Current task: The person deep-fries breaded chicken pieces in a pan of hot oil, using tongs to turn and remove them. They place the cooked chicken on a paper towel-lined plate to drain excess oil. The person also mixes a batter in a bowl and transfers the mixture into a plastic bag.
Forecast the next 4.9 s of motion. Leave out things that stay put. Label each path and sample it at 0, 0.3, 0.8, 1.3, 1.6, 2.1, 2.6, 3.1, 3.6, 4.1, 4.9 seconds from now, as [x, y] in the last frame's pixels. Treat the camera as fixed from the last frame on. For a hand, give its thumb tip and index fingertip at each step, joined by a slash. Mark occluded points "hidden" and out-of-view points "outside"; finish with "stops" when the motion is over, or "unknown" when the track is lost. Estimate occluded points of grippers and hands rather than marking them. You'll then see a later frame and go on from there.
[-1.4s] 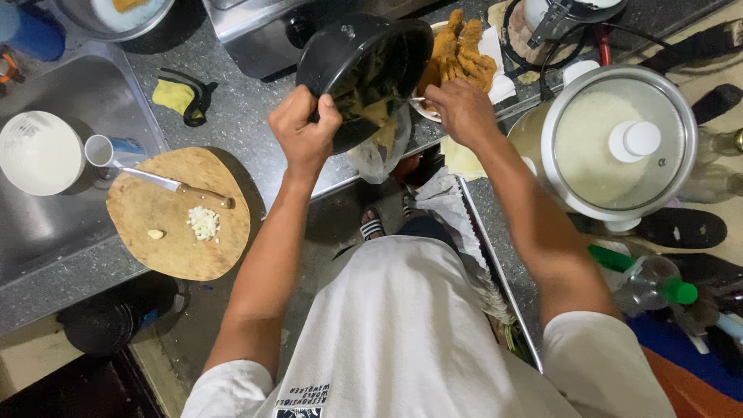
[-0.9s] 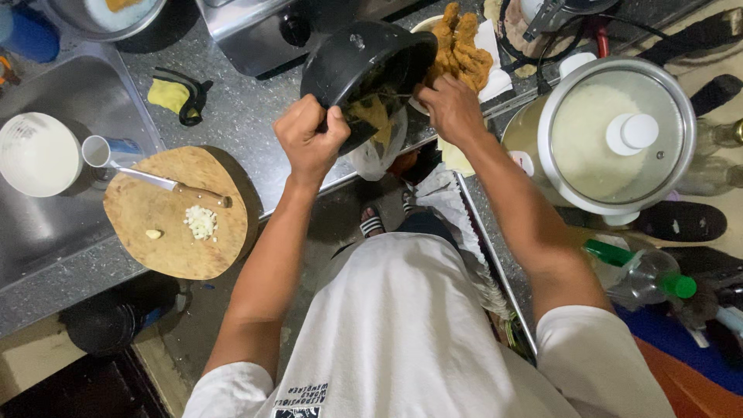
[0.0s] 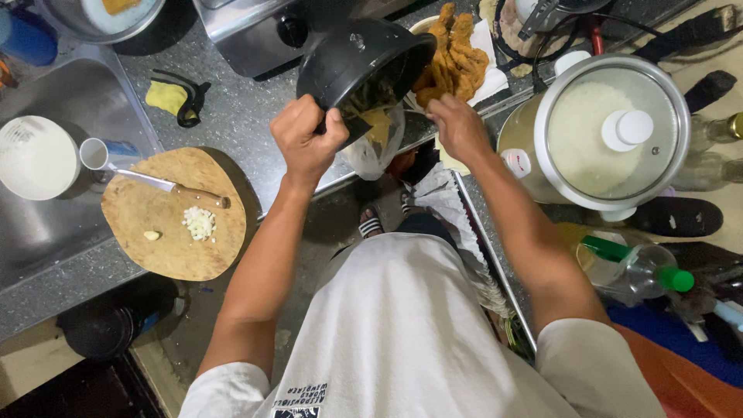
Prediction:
black mixing bowl: [363, 75] [363, 78] [366, 76] [355, 65] [332, 70] [271, 103] [258, 119] [269, 111] [304, 118] stops
metal spoon: [412, 109] [412, 124] [408, 102] [421, 119] [416, 117] [390, 110] [331, 121] [318, 113] [318, 124] stops
clear plastic bag: [375, 143] [375, 143] [375, 143] [375, 143] [375, 143] [375, 143] [375, 143] [375, 143] [363, 95] [386, 110] [434, 35]
left hand: [336, 110]/[314, 129] [338, 110]/[316, 128] [338, 114]/[317, 132] [330, 110]/[311, 129] [301, 108]/[291, 131] [213, 140]/[234, 164] [221, 169]/[245, 165] [257, 177]/[274, 173] [293, 185]/[306, 181] [401, 165]/[392, 175] [392, 118]/[384, 114]
right hand: [437, 115]/[435, 116] [438, 125]/[436, 125] [429, 106]/[431, 107] [442, 124]/[444, 124] [439, 131]/[442, 130] [410, 138]/[411, 139] [354, 138]/[351, 128] [322, 139]/[323, 134] [385, 56]/[380, 45] [378, 91]/[385, 76] [445, 33]/[443, 24]

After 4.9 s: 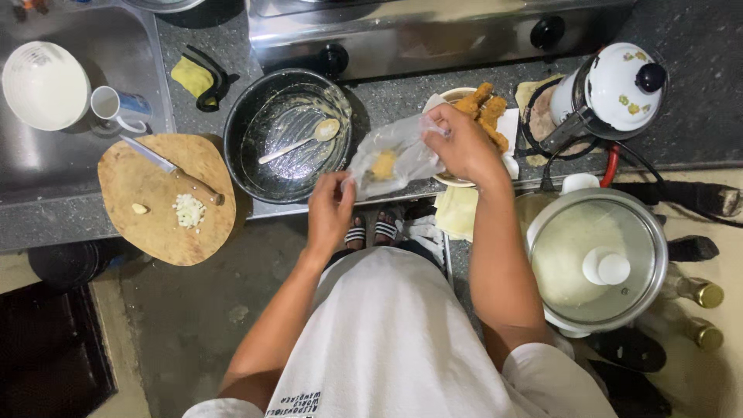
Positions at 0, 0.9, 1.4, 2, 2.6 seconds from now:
clear plastic bag: [392, 157] [363, 182] [393, 172] [405, 148] [415, 128]
left hand: [351, 183]/[346, 175] [364, 202]/[341, 168] [381, 192]/[382, 174] [363, 194]/[371, 196] [363, 182]/[371, 187]
right hand: [425, 137]/[428, 127] [378, 175]/[378, 160] [405, 158]/[414, 129] [450, 105]/[454, 86] [370, 189]/[340, 148]

